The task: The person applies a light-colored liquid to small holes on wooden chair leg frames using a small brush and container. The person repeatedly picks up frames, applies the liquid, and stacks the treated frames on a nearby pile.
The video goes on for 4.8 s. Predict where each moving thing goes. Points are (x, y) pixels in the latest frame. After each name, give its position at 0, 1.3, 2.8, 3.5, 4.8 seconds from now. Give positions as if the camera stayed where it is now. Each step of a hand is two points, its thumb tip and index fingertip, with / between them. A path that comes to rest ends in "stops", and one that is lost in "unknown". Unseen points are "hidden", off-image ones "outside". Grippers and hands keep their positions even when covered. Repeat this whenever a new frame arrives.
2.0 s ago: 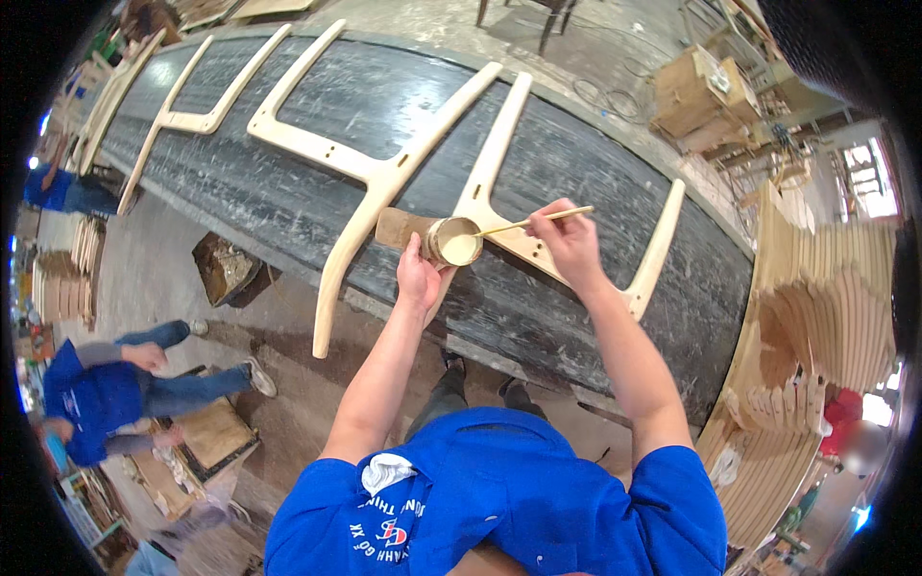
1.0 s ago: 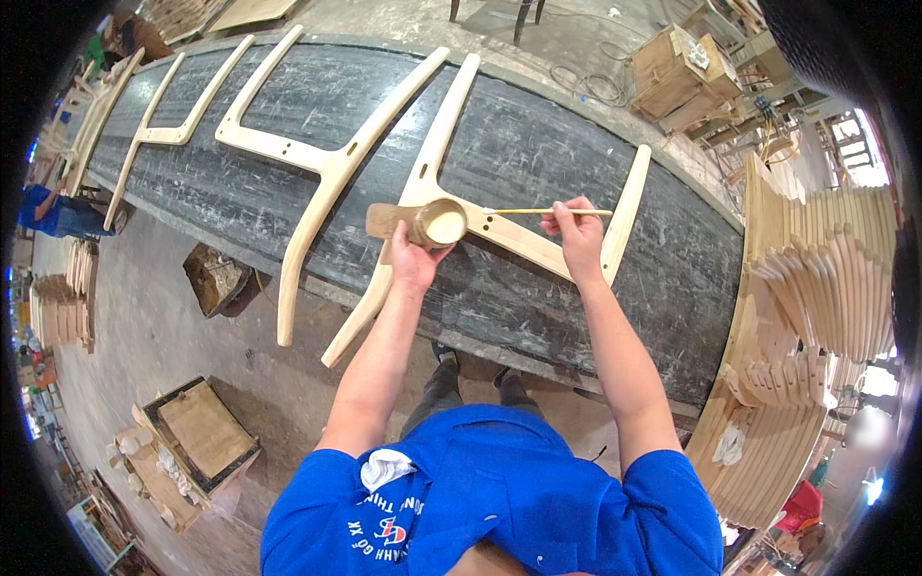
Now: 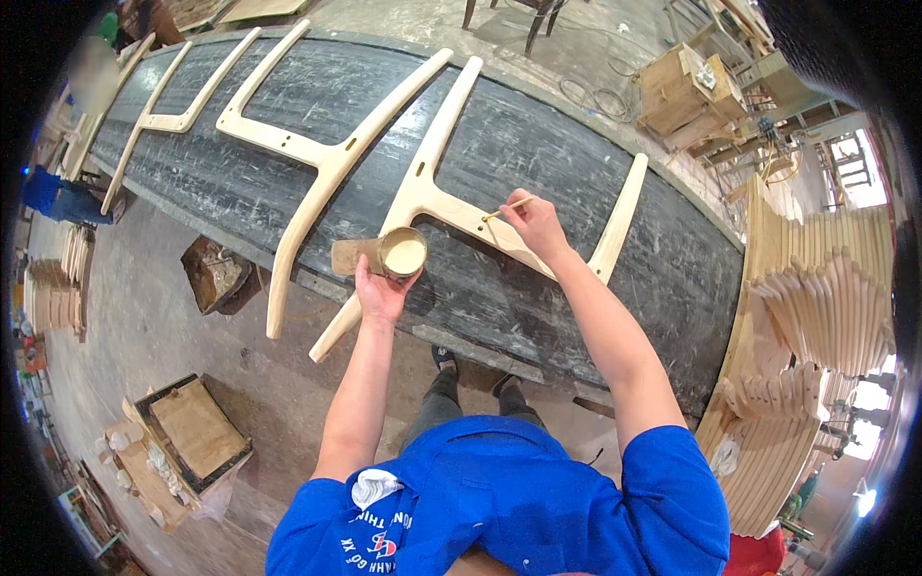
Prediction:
small glue cup with flat handle: (399, 253) (571, 275) (496, 297) (498, 302) (669, 346)
thin wooden glue brush: (509, 207) (641, 296) (635, 270) (626, 274) hidden
left hand: (363, 254)/(386, 241) (541, 260)/(559, 254) (465, 299)/(484, 282) (471, 304)/(488, 286) (668, 353)/(671, 322)
right hand: (503, 207)/(513, 207) (655, 295)/(652, 294) (634, 266)/(638, 270) (628, 276)/(625, 277) unknown

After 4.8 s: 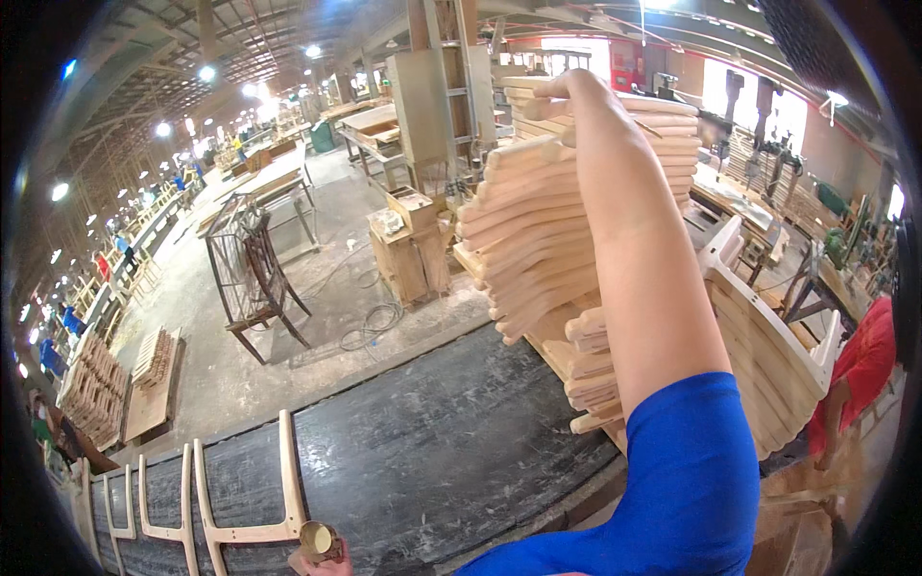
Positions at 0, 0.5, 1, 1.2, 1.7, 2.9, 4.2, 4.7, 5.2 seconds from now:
small glue cup with flat handle: (318, 541) (330, 522) (287, 541) (298, 571) (323, 575) (365, 536) outside outside (379, 533)
thin wooden glue brush: hidden (658, 186) (682, 401) (650, 490) hidden (385, 502) (355, 491) (350, 501) (381, 482)
wooden chair side frame: (536, 89) (624, 117) (542, 120) (410, 252) (446, 465) stops
left hand: (297, 552)/(307, 526) (307, 532)/(316, 513) (267, 554)/(275, 532) outside/(288, 563) outside/(313, 567) (342, 551)/(351, 533) outside outside (357, 554)/(362, 535)
right hand: (533, 79)/(542, 90) (658, 108)/(644, 113) (718, 305)/(659, 290) (685, 433)/(624, 406) (606, 447)/(608, 447) (387, 490)/(385, 492) (350, 494)/(354, 489) (349, 504)/(352, 500) (378, 485)/(381, 485)

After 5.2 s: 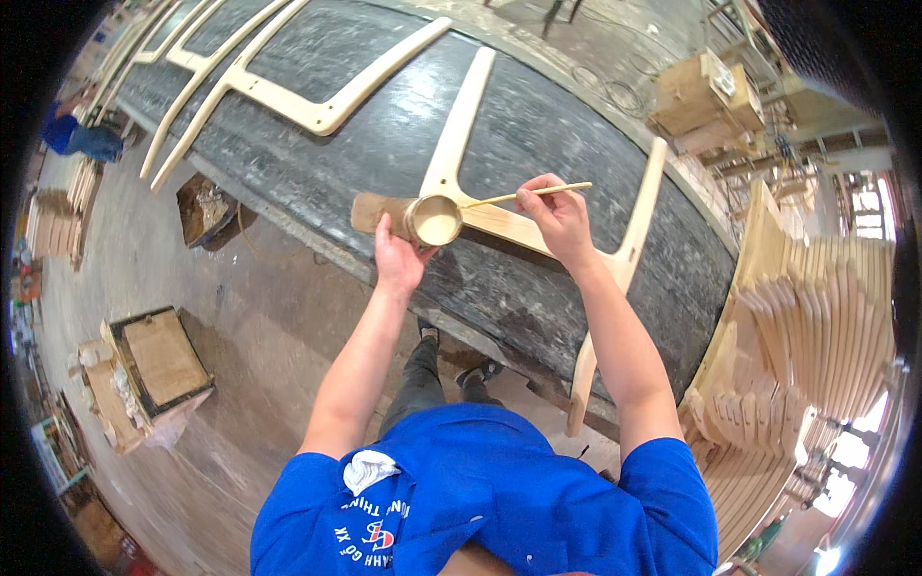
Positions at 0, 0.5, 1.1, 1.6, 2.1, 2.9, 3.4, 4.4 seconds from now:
small glue cup with flat handle: (431, 220) (536, 242) (510, 244) (460, 258) (467, 263) (601, 279) (623, 265) (542, 274)
thin wooden glue brush: (527, 194) (623, 267) (634, 260) (601, 248) (599, 254) (663, 301) (667, 291) (653, 253)
left hand: (386, 216)/(412, 203) (499, 228)/(525, 221) (476, 239)/(499, 228) (427, 263)/(449, 245) (434, 265)/(458, 247) (573, 263)/(590, 256) (596, 252)/(615, 246) (512, 271)/(532, 256)
right hand: (521, 193)/(522, 195) (635, 266)/(632, 264) (637, 252)/(634, 259) (596, 246)/(603, 249) (599, 253)/(596, 252) (676, 299)/(670, 300) (681, 287)/(673, 292) (653, 251)/(657, 256)

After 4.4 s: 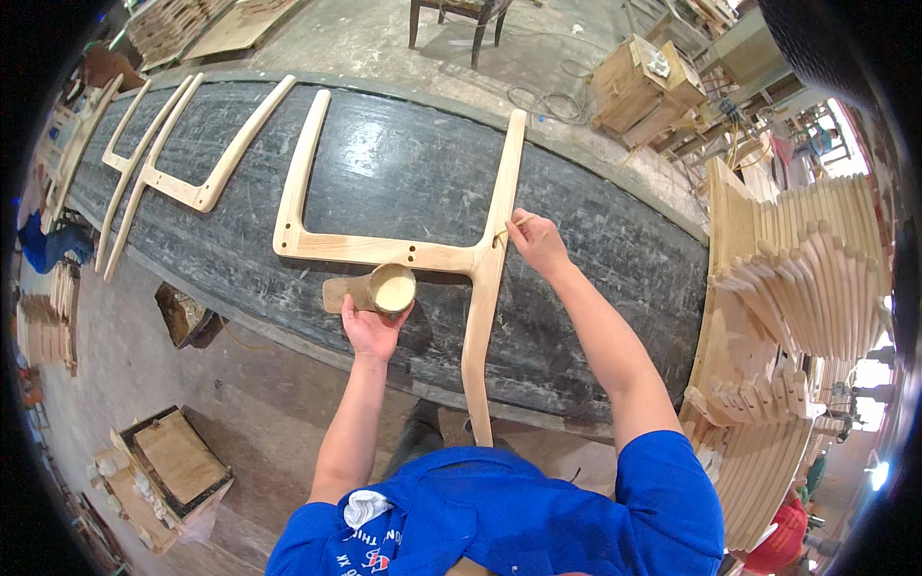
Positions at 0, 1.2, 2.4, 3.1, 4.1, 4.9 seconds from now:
small glue cup with flat handle: (388, 289) (493, 353) (447, 350) (448, 386) (752, 411) (769, 483)
thin wooden glue brush: (510, 226) hidden hidden (686, 363) hidden (761, 508)
wooden chair side frame: hidden (839, 439) (792, 455) (633, 349) stops
white rag: (707, 464) (707, 464) (707, 464) (707, 464) (732, 471) (744, 497)
left hand: (347, 293)/(375, 274) (472, 340)/(484, 331) (425, 353)/(448, 337) (435, 401)/(451, 379) (750, 409)/(751, 407) (767, 484)/(768, 482)
right hand: (507, 223)/(518, 227) (831, 422)/(839, 418) (777, 513)/(799, 512) (668, 359)/(667, 350) (753, 485)/(750, 483) (767, 503)/(766, 498)

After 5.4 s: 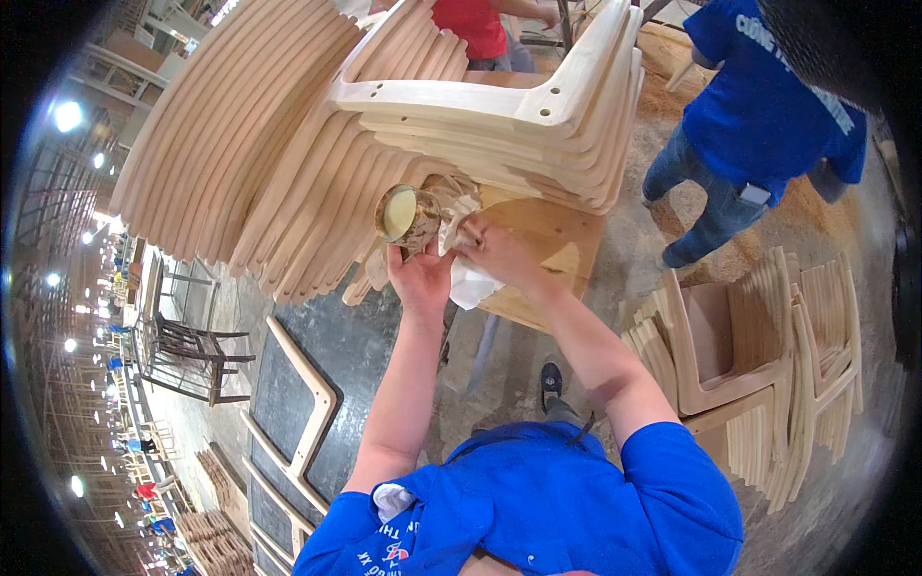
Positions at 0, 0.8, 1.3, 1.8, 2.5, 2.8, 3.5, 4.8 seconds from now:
small glue cup with flat handle: (406, 217) (374, 254) (329, 439) (336, 511) (321, 471) (311, 456) (298, 449) (334, 461)
thin wooden glue brush: hidden hidden (370, 308) (313, 393) (257, 405) (274, 438) (290, 417) (280, 432)
wooden chair side frame: (307, 444) (307, 444) (307, 444) (299, 448) (318, 407) stops
white rag: (467, 262) (295, 315) stops
left hand: (391, 238)/(405, 213) (356, 271)/(369, 243) (326, 456)/(326, 438) (334, 525)/(331, 509) (319, 490)/(317, 477) (306, 475)/(306, 462) (298, 467)/(296, 454) (333, 478)/(333, 462)
right hand: (461, 245)/(465, 228) (466, 174)/(475, 176) (375, 316)/(369, 301) (324, 423)/(308, 407) (245, 405)/(262, 404) (271, 442)/(276, 438) (284, 410)/(288, 412) (282, 437)/(283, 431)

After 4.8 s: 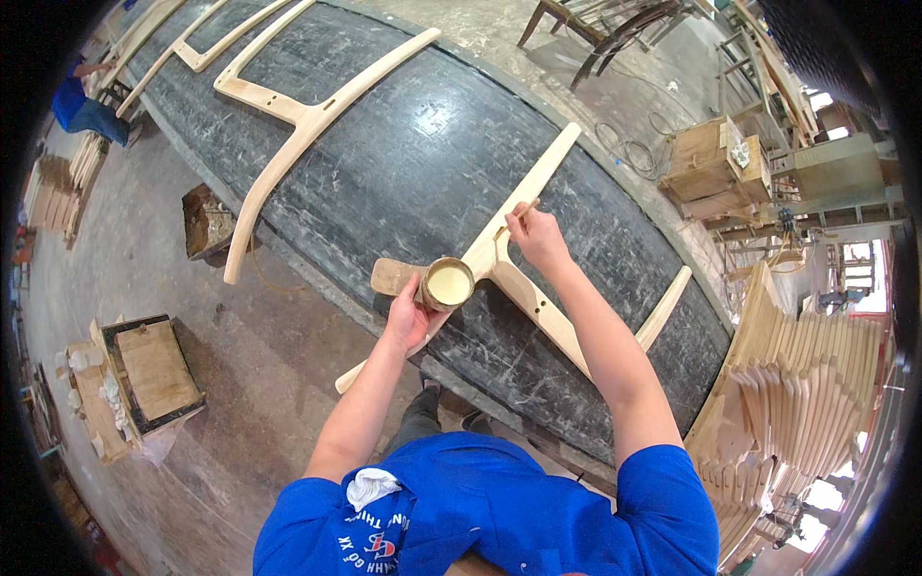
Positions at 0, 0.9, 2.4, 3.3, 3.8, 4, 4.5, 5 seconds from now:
small glue cup with flat handle: (444, 285) (509, 296) (457, 331) (562, 344) (597, 363) (601, 363) (541, 369) (531, 378)
thin wooden glue brush: (519, 217) (586, 312) (579, 298) (629, 362) (645, 392) (652, 392) (643, 386) (653, 375)
left hand: (414, 273)/(438, 272) (479, 284)/(497, 281) (429, 332)/(446, 323) (543, 337)/(547, 329) (582, 356)/(586, 352) (583, 356)/(590, 351) (520, 371)/(530, 363) (510, 382)/(521, 372)
right hand: (509, 218)/(517, 223) (596, 305)/(593, 312) (573, 295)/(578, 298) (628, 356)/(623, 358) (653, 388)/(650, 389) (663, 388)/(658, 393) (640, 384)/(642, 386) (648, 374)/(650, 375)

